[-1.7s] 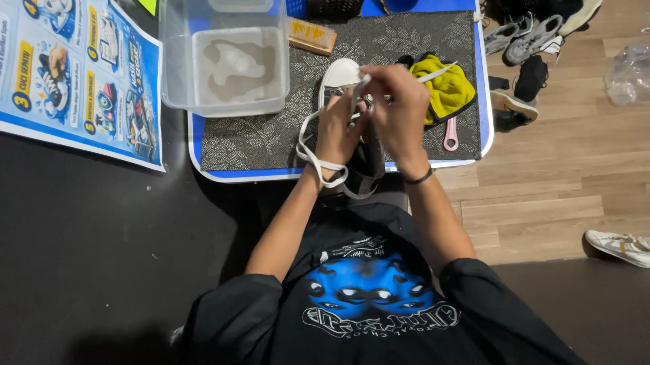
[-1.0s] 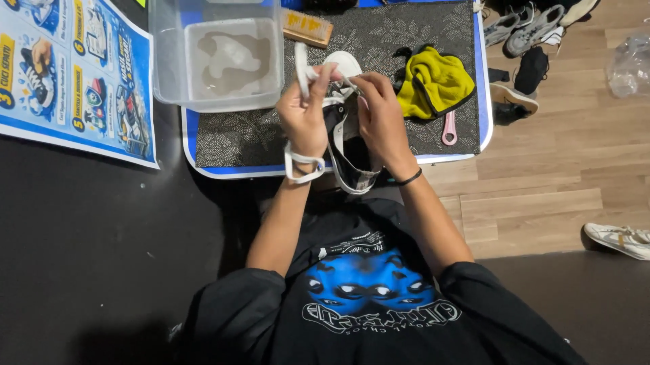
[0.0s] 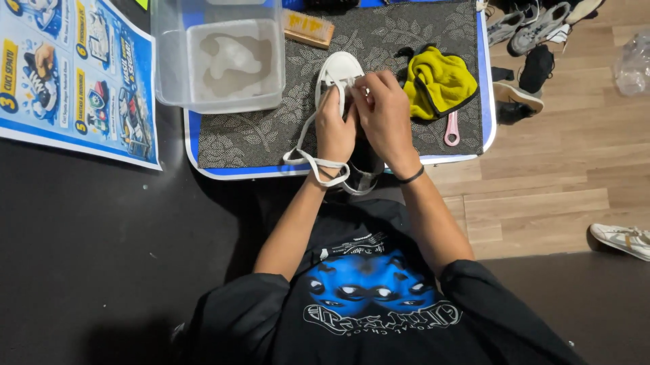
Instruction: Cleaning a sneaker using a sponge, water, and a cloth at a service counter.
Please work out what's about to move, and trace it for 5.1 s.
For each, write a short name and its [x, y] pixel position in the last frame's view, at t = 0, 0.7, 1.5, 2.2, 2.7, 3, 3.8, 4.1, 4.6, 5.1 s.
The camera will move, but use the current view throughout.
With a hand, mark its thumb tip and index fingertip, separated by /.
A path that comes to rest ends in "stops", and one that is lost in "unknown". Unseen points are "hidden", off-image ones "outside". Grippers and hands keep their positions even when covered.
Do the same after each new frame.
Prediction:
white shoelace: [315, 127] [307, 100] [323, 114] [321, 113] [327, 106] [344, 93] [351, 90] [340, 89] [372, 88] [383, 76]
left hand: [354, 101]/[349, 91] [321, 101]/[314, 92] [337, 128]/[318, 110] [332, 140]/[302, 131] [339, 136]/[331, 115] [341, 119]/[342, 93] [344, 84]/[340, 89] [343, 85]/[339, 89] [370, 94]/[363, 92] [355, 105]/[348, 87]
right hand: [355, 89]/[357, 88] [359, 103]/[354, 92] [372, 94]/[363, 104] [359, 97]/[363, 97] [353, 94]/[341, 93] [376, 86]/[363, 87] [364, 96]/[373, 83] [341, 109]/[340, 102] [349, 106]/[348, 104] [436, 46]/[441, 24]

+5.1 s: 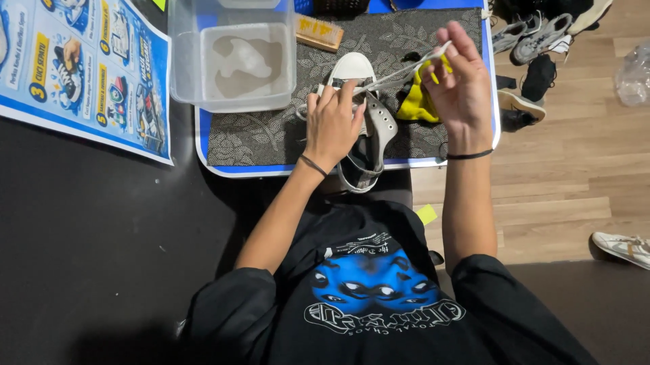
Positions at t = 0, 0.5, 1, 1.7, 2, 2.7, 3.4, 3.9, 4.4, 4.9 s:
white shoelace: [391, 77] [372, 79] [401, 99] [415, 97] [407, 95] [398, 93] [374, 83] [344, 93] [340, 97] [390, 86]
left hand: [362, 105]/[357, 88] [361, 75]/[357, 82] [397, 90]/[405, 83] [349, 121]/[350, 103] [349, 119]/[347, 99] [346, 118]/[330, 81] [336, 123]/[343, 107] [343, 122]/[344, 112] [346, 128]/[355, 115] [342, 128]/[349, 114]
right hand: [443, 49]/[448, 28] [389, 99]/[392, 87] [359, 119]/[353, 114] [466, 56]/[461, 32] [409, 90]/[417, 74] [361, 102]/[356, 86] [395, 82]/[400, 80] [364, 98]/[359, 86] [356, 93]/[365, 93] [418, 78]/[413, 54]

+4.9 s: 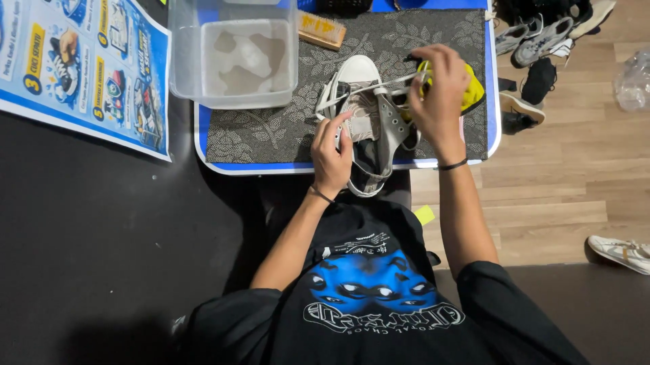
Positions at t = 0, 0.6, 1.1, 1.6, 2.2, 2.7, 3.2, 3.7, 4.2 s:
white shoelace: [391, 85] [393, 83] [408, 87] [403, 81] [426, 86] [426, 86] [424, 84] [411, 82] [430, 88]
left hand: [342, 127]/[350, 113] [338, 130]/[347, 116] [339, 129]/[346, 115] [336, 130]/[344, 115] [340, 127]/[347, 114] [369, 102]/[369, 90] [370, 95]/[371, 91] [400, 21]/[401, 19] [466, 26]/outside
right hand: [420, 78]/[415, 54] [409, 64]/[405, 67] [398, 70]/[404, 60] [396, 75]/[399, 74] [442, 82]/[469, 61] [372, 131]/[376, 115] [376, 131]/[376, 115] [378, 130]/[376, 110] [387, 110]/[384, 93]

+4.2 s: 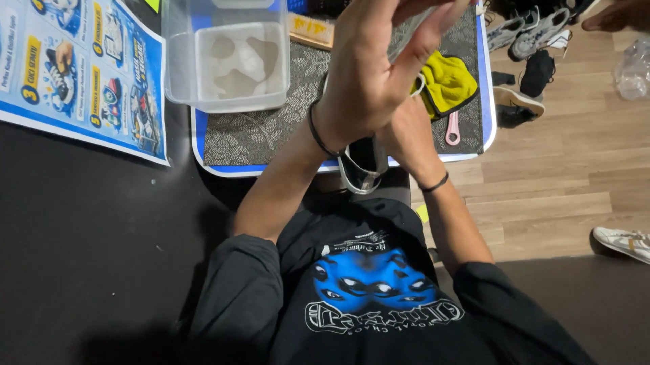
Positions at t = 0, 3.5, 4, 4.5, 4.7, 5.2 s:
black and white canvas sneaker: [357, 132] [352, 118] [352, 119] [351, 120] [352, 117] [348, 114]
white shoelace: [416, 85] hidden [369, 56] [368, 61] [372, 16] [370, 25]
left hand: [447, 23]/outside [391, 135]/[379, 118] [386, 133]/[379, 120] [386, 137]/[380, 128] [399, 160]/[385, 147] [378, 176]/[356, 164]

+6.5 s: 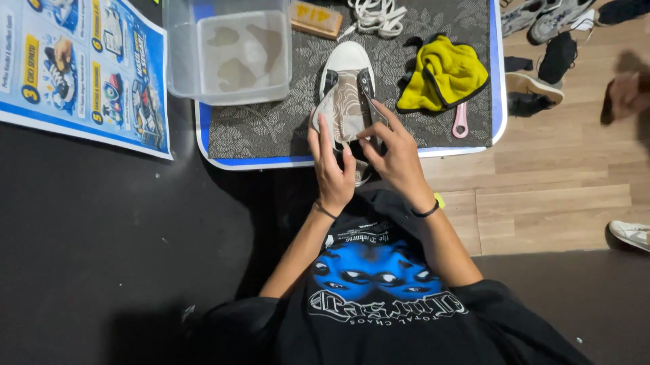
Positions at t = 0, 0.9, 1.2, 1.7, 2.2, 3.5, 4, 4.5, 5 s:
black and white canvas sneaker: [348, 112] [355, 112] [355, 109] [343, 106] [360, 109] [368, 96] [369, 95] [373, 98] [367, 106]
left hand: [347, 150]/[322, 119] [367, 163]/[371, 141] [367, 172]/[361, 164] [347, 156]/[350, 151] [344, 166]/[344, 153] [339, 136]/[334, 111] [339, 141]/[334, 110] [341, 143]/[332, 111] [358, 143]/[366, 121]
right hand: [362, 140]/[360, 135] [364, 177]/[388, 136] [365, 182]/[397, 137] [407, 152]/[361, 146] [370, 173]/[367, 138] [353, 182]/[403, 132] [352, 184]/[402, 138] [352, 183]/[403, 142] [353, 185]/[364, 170]

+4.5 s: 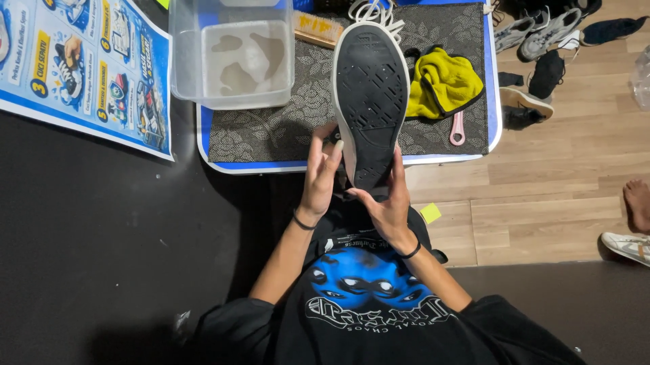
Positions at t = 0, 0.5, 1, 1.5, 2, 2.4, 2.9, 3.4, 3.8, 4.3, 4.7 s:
black and white canvas sneaker: [371, 104] [365, 112] [350, 112] [348, 119] [358, 119] [374, 161] [379, 183] [389, 190] [391, 191] [370, 162] [335, 115]
left hand: [340, 147]/[331, 116] [356, 148]/[363, 128] [351, 147]/[350, 120] [341, 161]/[344, 136] [350, 183]/[347, 133] [362, 198]/[357, 143] [369, 180]/[369, 139] [373, 181]/[387, 158] [374, 184]/[388, 158] [364, 196]/[355, 133] [313, 147]/[342, 134]
right hand: [350, 188]/[400, 148] [351, 190]/[362, 175] [354, 206]/[356, 188] [380, 195]/[385, 172] [375, 190]/[382, 168] [379, 190]/[386, 173] [385, 178]/[397, 164] [388, 174]/[399, 160] [393, 177]/[400, 168] [395, 184]/[397, 173] [375, 213]/[373, 193]

